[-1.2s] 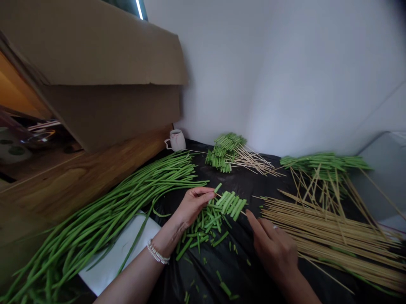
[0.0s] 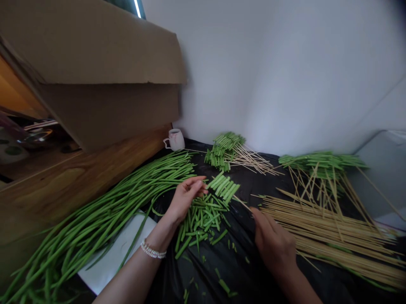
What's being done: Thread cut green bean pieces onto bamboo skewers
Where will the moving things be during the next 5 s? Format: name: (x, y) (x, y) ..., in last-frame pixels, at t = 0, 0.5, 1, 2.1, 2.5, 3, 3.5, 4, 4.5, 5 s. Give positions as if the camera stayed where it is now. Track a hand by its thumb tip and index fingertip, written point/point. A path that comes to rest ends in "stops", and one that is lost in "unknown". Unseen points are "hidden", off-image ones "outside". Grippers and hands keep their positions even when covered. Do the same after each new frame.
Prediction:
bamboo skewer threaded with green bean pieces: (231, 194) (233, 192) (229, 196) (225, 199) (225, 200) (224, 200) (224, 199) (235, 155) (344, 165) (332, 168)
left hand: (205, 183)/(207, 179) (213, 206)/(213, 207) (206, 186)/(208, 181) (204, 183)/(204, 182) (205, 185)/(205, 184) (207, 186)/(207, 187) (212, 190)/(211, 190) (195, 177)/(197, 172) (201, 181)/(202, 177) (215, 195)/(216, 193)
right hand: (260, 220)/(253, 209) (259, 218)/(255, 207) (259, 220)/(252, 209) (257, 223)/(248, 211) (258, 223)/(248, 211) (258, 224)/(247, 212) (256, 223)/(246, 211) (292, 204)/(287, 200) (320, 203)/(324, 197) (291, 202)/(285, 196)

